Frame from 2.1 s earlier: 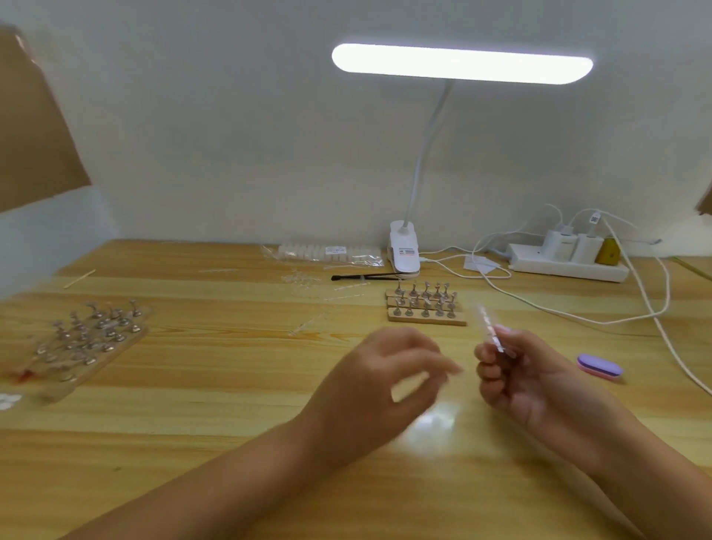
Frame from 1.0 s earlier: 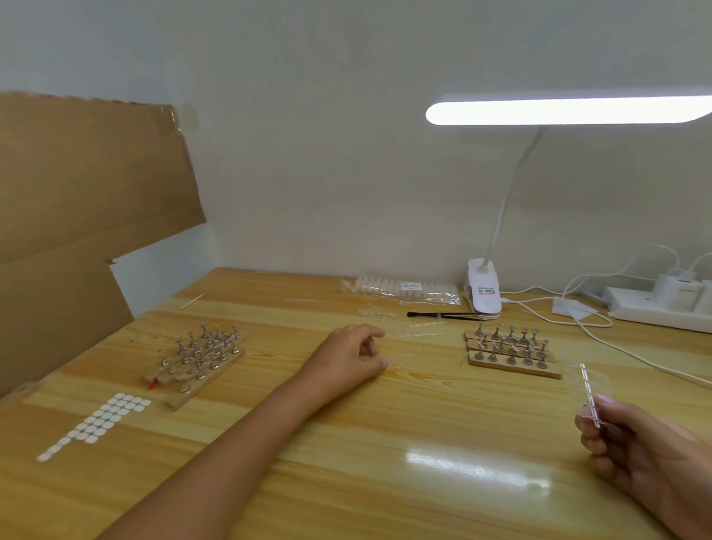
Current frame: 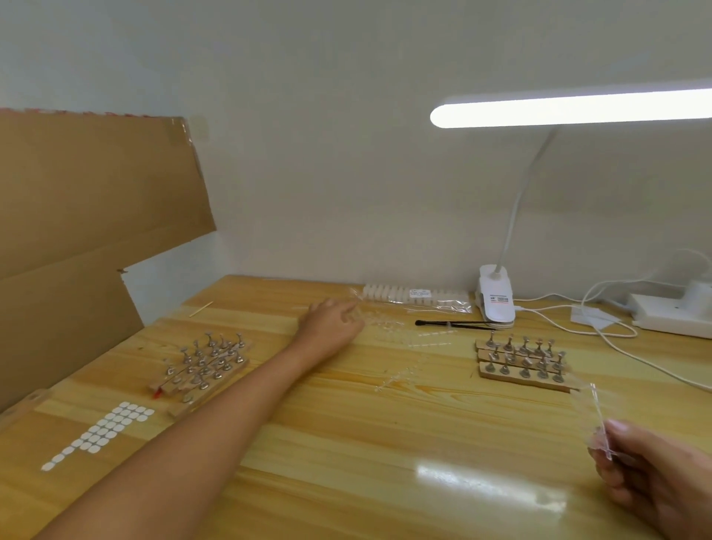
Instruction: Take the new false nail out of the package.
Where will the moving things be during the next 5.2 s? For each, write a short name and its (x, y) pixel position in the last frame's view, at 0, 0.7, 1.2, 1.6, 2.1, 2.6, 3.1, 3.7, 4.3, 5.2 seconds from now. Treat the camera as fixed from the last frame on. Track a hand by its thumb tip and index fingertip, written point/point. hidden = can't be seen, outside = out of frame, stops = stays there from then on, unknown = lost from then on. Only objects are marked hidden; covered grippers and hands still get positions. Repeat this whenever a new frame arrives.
clear strip of false nail tips: (601, 422) hidden hidden hidden (589, 471) stops
bunch of empty clear plastic sprues: (386, 325) (386, 325) (386, 325) (378, 336) (401, 338) (394, 345) (405, 352) (395, 360) (404, 365) (401, 349)
left hand: (358, 320)/(354, 302) (398, 365)/(403, 368) (391, 368)/(393, 367) (377, 337)/(388, 322) (396, 341)/(393, 330) (405, 359)/(402, 342) (406, 364)/(399, 354) (389, 369)/(393, 330) (390, 374)/(398, 326) (385, 352)/(359, 312)
right hand: (587, 428)/(594, 461) (547, 452)/(525, 407) (415, 386)/(419, 380) (415, 361)/(407, 349) (418, 354)/(414, 320) (419, 318)/(403, 300) (410, 344)/(420, 338) (410, 353)/(396, 343) (416, 342)/(399, 334) (381, 321)/(389, 306)

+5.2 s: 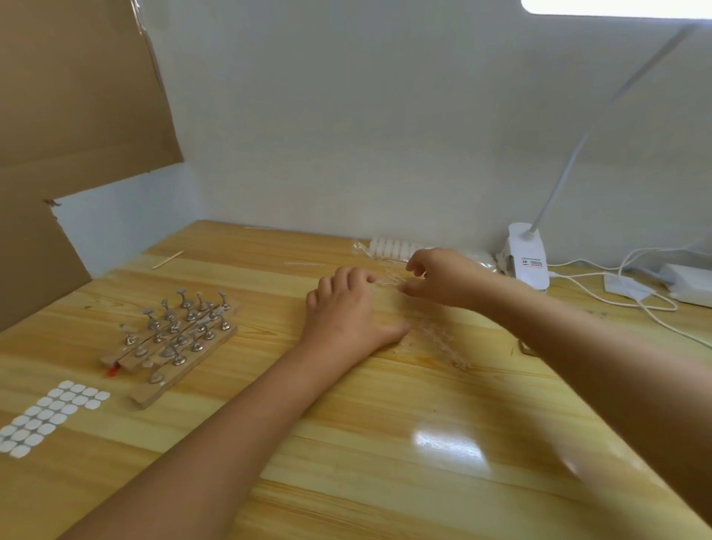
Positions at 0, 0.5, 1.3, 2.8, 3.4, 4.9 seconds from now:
bunch of empty clear plastic sprues: (421, 317) (431, 330) (432, 347) (420, 349) (431, 351) (457, 284)
left hand: (407, 321)/(374, 272) (361, 298)/(359, 288) (376, 296)/(385, 301) (403, 352)/(412, 335) (411, 358)/(417, 339) (417, 312)/(429, 296)
right hand: (399, 284)/(406, 266) (430, 305)/(430, 302) (432, 369)/(424, 319) (427, 347)/(420, 334) (439, 360)/(444, 336) (443, 269)/(432, 265)

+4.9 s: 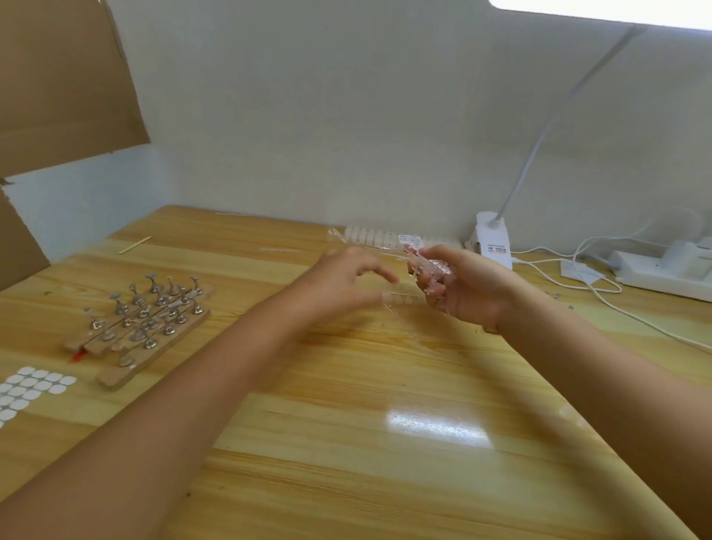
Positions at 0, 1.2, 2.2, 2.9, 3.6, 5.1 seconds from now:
clear strip of false nail tips: (597, 428) (597, 428) hidden hidden (622, 431) outside
bunch of empty clear plastic sprues: (426, 267) (382, 295) (371, 290) (341, 266) stops
left hand: (389, 294)/(400, 279) (376, 301)/(359, 246) (359, 293)/(356, 248) (321, 257)/(324, 237) (593, 398)/(585, 373) (663, 445)/(641, 414)
right hand: (414, 254)/(403, 250) (371, 249)/(368, 265) (366, 280)/(382, 264) (377, 280)/(379, 254) (610, 435)/(613, 422) (686, 368)/(658, 352)

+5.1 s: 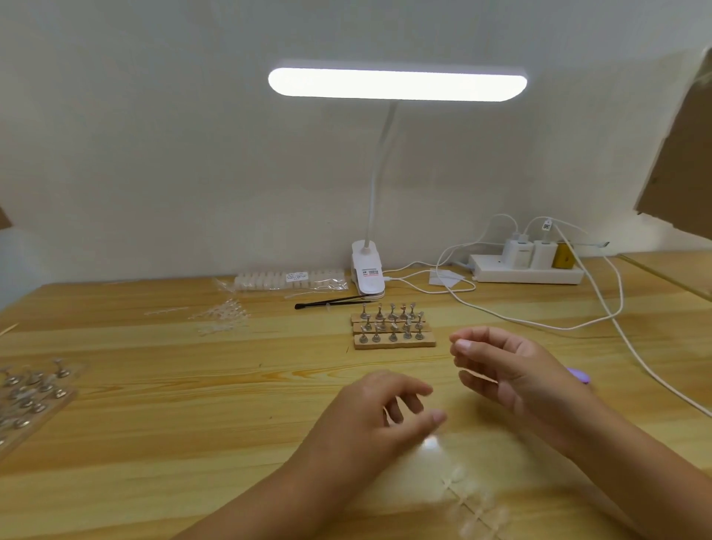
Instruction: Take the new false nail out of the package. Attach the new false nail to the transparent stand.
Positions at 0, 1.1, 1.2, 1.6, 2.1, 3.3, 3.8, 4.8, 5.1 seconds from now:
clear strip of false nail tips: (473, 507) (473, 507) (473, 507) (473, 507) (473, 507) (473, 507) (422, 463) (415, 405) (416, 407)
wooden nail stand with five metal holders: (395, 341) (395, 341) (395, 341) (399, 349) (404, 381) stops
left hand: (446, 414)/(441, 393) (380, 350)/(387, 322) (369, 346)/(356, 310) (379, 357)/(373, 341) (372, 386)/(376, 365) (453, 446)/(451, 400) (456, 456)/(432, 441) (428, 400)/(439, 395) (424, 402)/(434, 426)
right hand: (458, 349)/(448, 340) (432, 379)/(425, 363) (444, 372)/(436, 356) (469, 353)/(463, 340) (447, 370)/(440, 360) (447, 359)/(446, 325) (442, 387)/(431, 385) (436, 387)/(427, 378) (426, 388)/(422, 378)

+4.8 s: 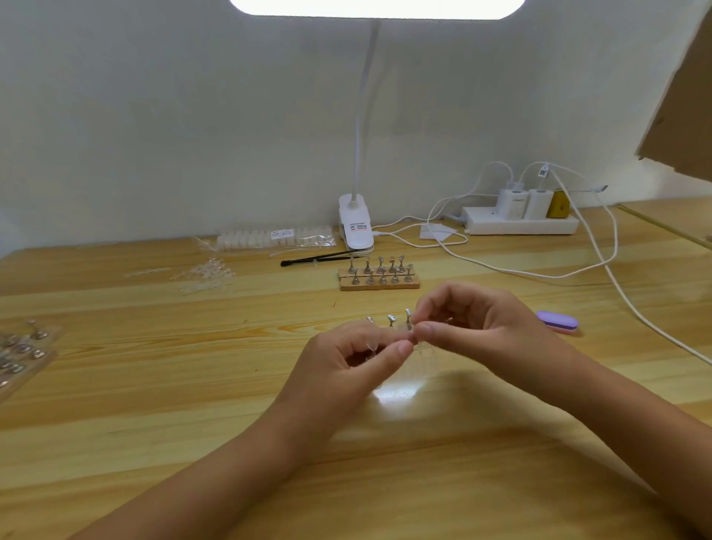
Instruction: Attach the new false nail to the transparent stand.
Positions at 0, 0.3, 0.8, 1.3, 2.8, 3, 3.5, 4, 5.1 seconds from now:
clear strip of false nail tips: (398, 351) (400, 352) (401, 356) (398, 354) (405, 355) (399, 353) (403, 351) (411, 353) (423, 380)
left hand: (412, 345)/(424, 340) (408, 347)/(418, 369) (411, 341)/(396, 378) (410, 336)/(408, 370) (401, 327)/(404, 373) (399, 352)/(418, 357) (404, 352)/(414, 364) (408, 355)/(422, 356) (421, 375)/(444, 383)
right hand: (419, 332)/(412, 325) (410, 334)/(406, 324) (418, 341)/(399, 330) (422, 339)/(401, 333) (405, 340)/(396, 328) (408, 335)/(405, 323) (407, 335)/(409, 324) (422, 334)/(402, 331) (396, 326)/(393, 313)

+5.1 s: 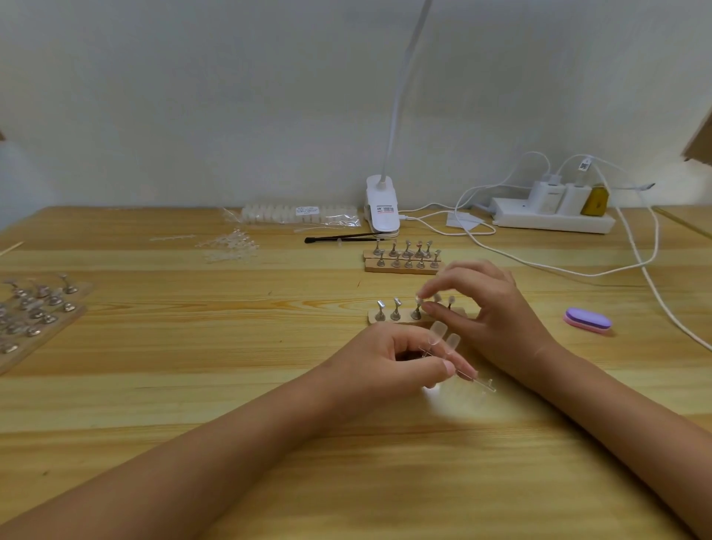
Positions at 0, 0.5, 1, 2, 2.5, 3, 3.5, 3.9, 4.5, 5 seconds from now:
clear strip of false nail tips: (454, 364) (449, 344) (440, 333) (467, 357) (463, 386) (465, 391) (467, 391) (465, 374) (435, 327) hidden
single clear false nail: hidden hidden hidden (458, 322) (404, 288) (394, 297) stops
left hand: (451, 359)/(476, 369) (444, 344)/(455, 356) (433, 325)/(452, 340) (449, 345)/(470, 359) (459, 377)/(470, 401) (464, 375)/(475, 395) (459, 378)/(472, 399) (451, 366)/(470, 385) (426, 310)/(449, 330) (477, 382)/(474, 390)
right hand: (424, 310)/(422, 296) (444, 303)/(440, 312) (442, 325)/(446, 321) (460, 311)/(435, 306) (408, 298)/(409, 254) (398, 304)/(400, 297) (400, 307)/(403, 300) (415, 289)/(407, 290) (416, 298)/(421, 292) (441, 284)/(442, 293)

